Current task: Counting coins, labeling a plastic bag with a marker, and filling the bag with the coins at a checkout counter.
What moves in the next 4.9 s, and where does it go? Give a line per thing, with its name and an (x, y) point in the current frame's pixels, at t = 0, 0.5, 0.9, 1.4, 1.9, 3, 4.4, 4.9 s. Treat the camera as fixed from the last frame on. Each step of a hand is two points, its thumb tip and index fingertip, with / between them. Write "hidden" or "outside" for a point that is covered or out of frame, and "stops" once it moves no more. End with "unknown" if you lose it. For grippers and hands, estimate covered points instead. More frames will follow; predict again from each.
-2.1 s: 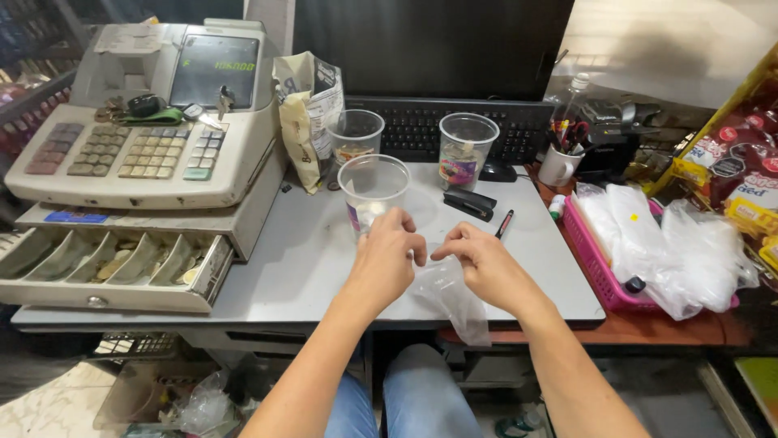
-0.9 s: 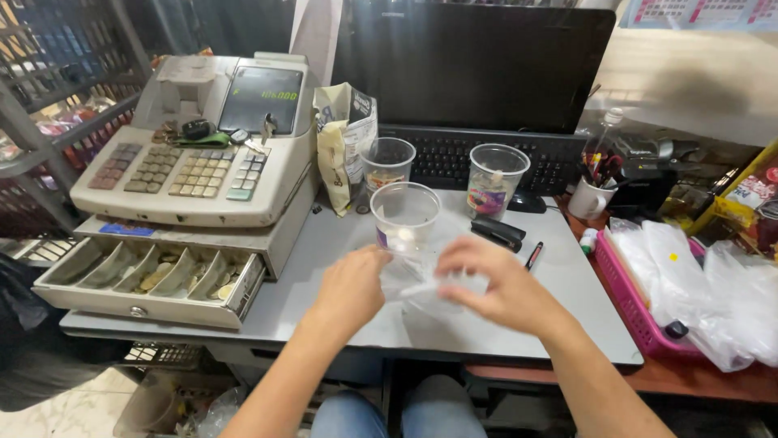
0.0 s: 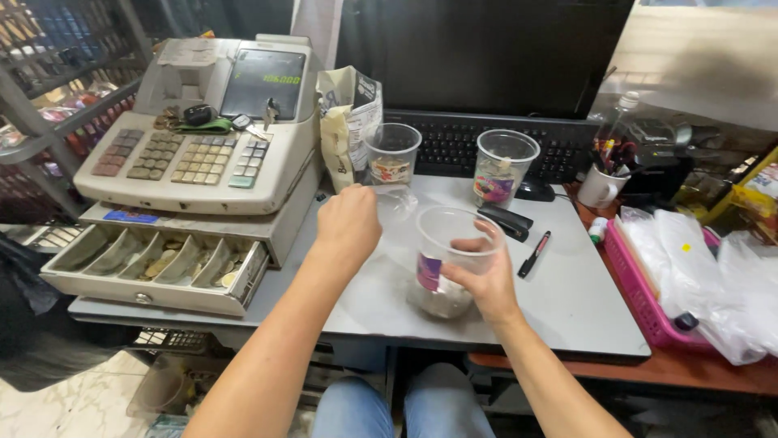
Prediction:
clear plastic bag: (394, 217) (461, 249) (466, 262) (457, 274) (446, 279) (441, 279) stops
clear plastic cup with purple label: (452, 262) (534, 244) (539, 251) (531, 240) (528, 240) (512, 236) (496, 228) (492, 222)
pile of coins: (441, 296) (557, 285) (565, 283) (557, 264) (546, 259) (531, 250) (436, 283) (436, 283)
left hand: (363, 214)/(366, 216) (446, 237)/(448, 232) (461, 249)/(473, 223) (465, 265)/(480, 234) (461, 260)/(474, 237) (451, 262)/(461, 242) (439, 259)/(457, 238) (441, 259)/(455, 240)
right hand: (439, 271)/(477, 224) (499, 263)/(514, 182) (504, 271)/(491, 197) (501, 257)/(478, 194) (495, 254)/(475, 195) (490, 258)/(469, 203) (478, 251)/(455, 198) (477, 250)/(450, 196)

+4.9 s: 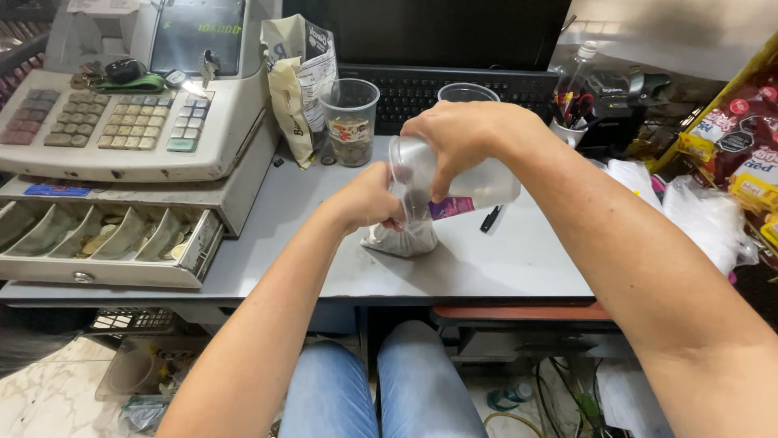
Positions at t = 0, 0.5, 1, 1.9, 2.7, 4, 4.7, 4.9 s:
clear plastic cup with purple label: (455, 175) (451, 175) (458, 163) (401, 149) stops
pile of coins: (401, 241) (402, 239) (399, 239) (399, 238) (403, 240) (402, 246) (411, 254) (412, 252)
left hand: (406, 217)/(420, 196) (404, 215)/(418, 199) (402, 215)/(415, 188) (393, 207)/(408, 181) (376, 184)/(390, 190) (370, 153)/(368, 153) (376, 207)/(373, 213) (387, 205)/(383, 219)
right hand: (440, 204)/(412, 150) (438, 202)/(416, 149) (442, 191)/(421, 135) (444, 189)/(414, 161) (438, 197)/(439, 196) (449, 213)/(457, 209) (447, 209)/(454, 211) (451, 196)/(459, 203)

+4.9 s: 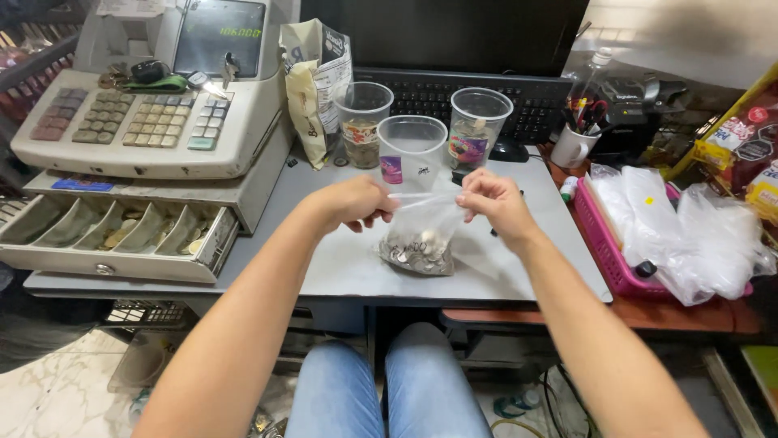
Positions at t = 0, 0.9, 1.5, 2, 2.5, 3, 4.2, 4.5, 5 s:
clear plastic bag: (419, 234) (419, 245) (415, 245) (412, 244) (410, 246) (413, 246) (415, 252) stops
left hand: (392, 207)/(388, 221) (432, 220)/(425, 204) (428, 210)/(423, 211) (422, 200)/(412, 203) (420, 220)/(408, 210) (420, 210)/(422, 198) (396, 212)/(411, 219) (427, 244)/(422, 227) (435, 240)/(426, 228)
right hand: (457, 199)/(464, 206) (440, 188)/(437, 193) (422, 204)/(418, 189) (428, 199)/(439, 194) (410, 217)/(420, 190) (406, 231)/(404, 212) (440, 233)/(434, 218) (447, 230)/(453, 236) (409, 219)/(420, 229)

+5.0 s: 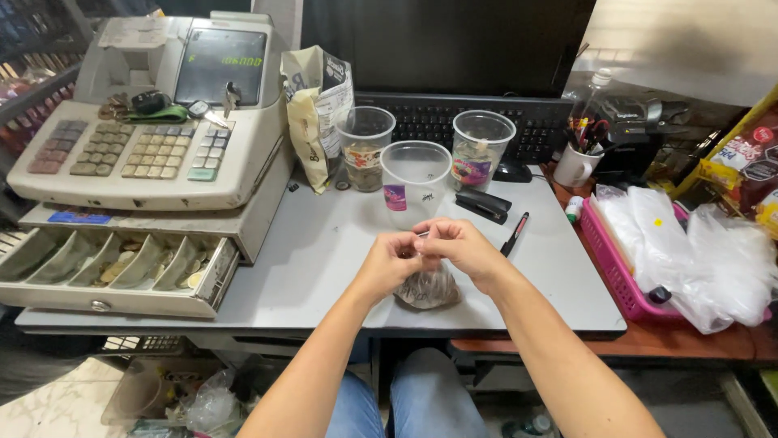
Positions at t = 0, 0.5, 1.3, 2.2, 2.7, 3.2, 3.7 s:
left hand: (445, 265)/(436, 253) (434, 253)/(421, 249) (415, 253)/(411, 252) (412, 256)/(399, 267) (424, 249)/(420, 255) (426, 256)/(418, 247) (429, 255)/(414, 251)
right hand: (419, 245)/(430, 255) (426, 253)/(434, 234) (421, 259)/(432, 231) (445, 245)/(444, 242) (446, 239)/(446, 238) (422, 245)/(421, 231) (433, 256)/(450, 246)

